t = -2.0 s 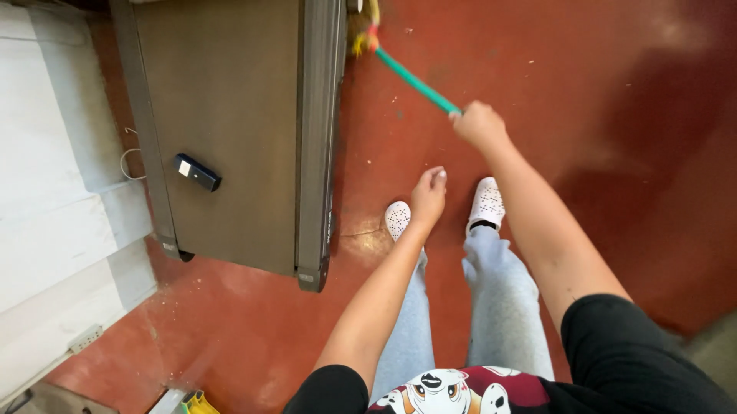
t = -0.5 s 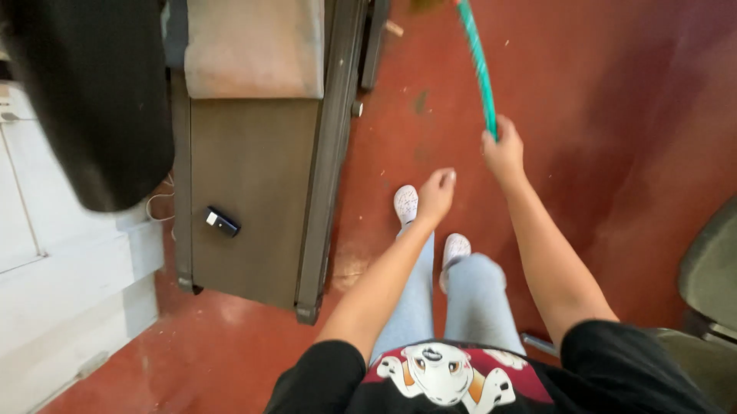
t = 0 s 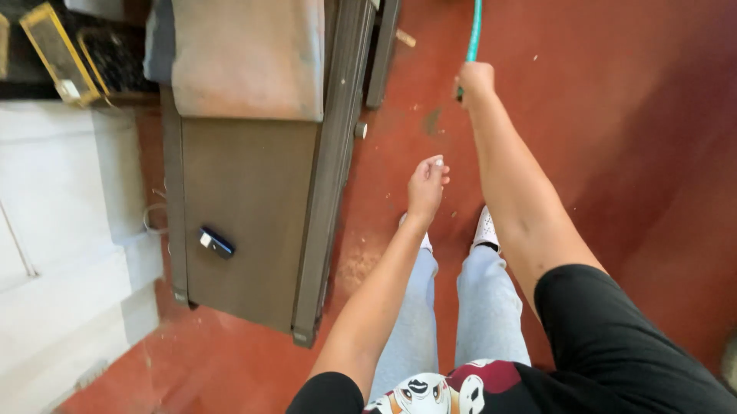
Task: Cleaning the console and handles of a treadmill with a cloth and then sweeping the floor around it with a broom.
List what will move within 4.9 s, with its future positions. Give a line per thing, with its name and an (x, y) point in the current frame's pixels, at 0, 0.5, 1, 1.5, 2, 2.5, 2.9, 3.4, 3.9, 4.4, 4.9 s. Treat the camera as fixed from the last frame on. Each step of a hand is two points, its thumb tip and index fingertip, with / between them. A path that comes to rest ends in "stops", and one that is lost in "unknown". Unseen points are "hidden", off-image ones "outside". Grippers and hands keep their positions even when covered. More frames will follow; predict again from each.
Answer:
straw broom with teal handle: (478, 12) (426, 72) (460, 30) (449, 126) (468, 99) (487, 180) (462, 214) (365, 367) (403, 310) (324, 398) (379, 318)
left hand: (439, 164)/(443, 160) (437, 183)/(441, 180) (449, 195)/(452, 191) (431, 218)/(434, 215) (419, 233)/(423, 229) (395, 252)/(400, 247) (400, 300)/(405, 293) (383, 367)/(387, 357) (357, 398)/(361, 388) outside/(332, 409) outside/(335, 411)
right hand: (465, 70)/(464, 70) (466, 137)/(467, 135) (490, 123)/(488, 128) (516, 204)/(516, 185) (478, 164)/(476, 165) (530, 260)/(524, 268) (478, 274)/(478, 275) outside/(414, 412) (451, 318)/(457, 320) outside (412, 333)/(413, 336)

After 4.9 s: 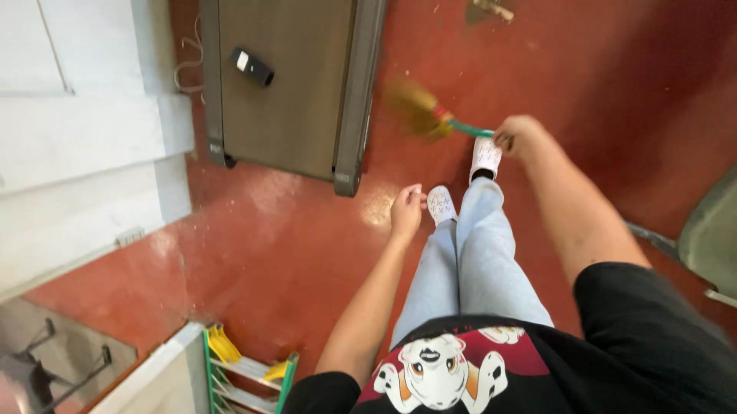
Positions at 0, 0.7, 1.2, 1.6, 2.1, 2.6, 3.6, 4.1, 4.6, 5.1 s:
straw broom with teal handle: (454, 124) (447, 140) (571, 20) (381, 193) (367, 238) (440, 211) (292, 291) (215, 301) (171, 268) (132, 262)
left hand: (418, 187)/(421, 183) (463, 143)/(466, 141) (435, 176)/(438, 172) (380, 218)/(384, 214) (359, 254)/(364, 251) (381, 299)/(385, 295) (250, 332)/(248, 319) (181, 332)/(171, 314) (116, 304)/(103, 286) (104, 278)/(94, 258)
right hand: (492, 136)/(495, 137) (492, 195)/(492, 186) (548, 103)/(552, 103) (425, 221)/(424, 218) (426, 261)/(424, 255) (442, 283)/(441, 279) (303, 325)/(305, 327) (242, 311)/(246, 315) (198, 279)/(199, 281) (155, 290)/(158, 288)

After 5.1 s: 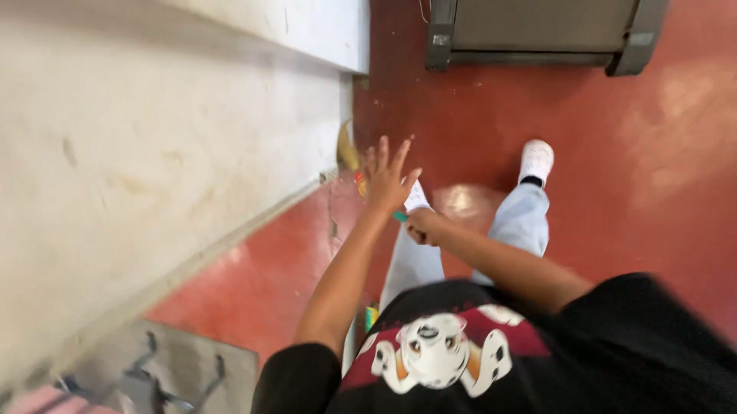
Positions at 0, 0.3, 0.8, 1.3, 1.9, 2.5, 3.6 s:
straw broom with teal handle: (364, 189) (407, 128) (447, 141) (635, 125) (609, 144) (560, 87) (563, 38)
left hand: (420, 168)/(407, 138) (393, 160)/(382, 130) (445, 177)/(441, 147) (520, 184)/(513, 157) (562, 146)/(555, 116) (475, 59)/(468, 29) (461, 1)/outside
right hand: (407, 219)/(409, 216) (433, 160)/(435, 159) (464, 200)/(465, 199) (641, 163)/(642, 163) (582, 142)/(585, 138) (591, 36)/(586, 41) outside

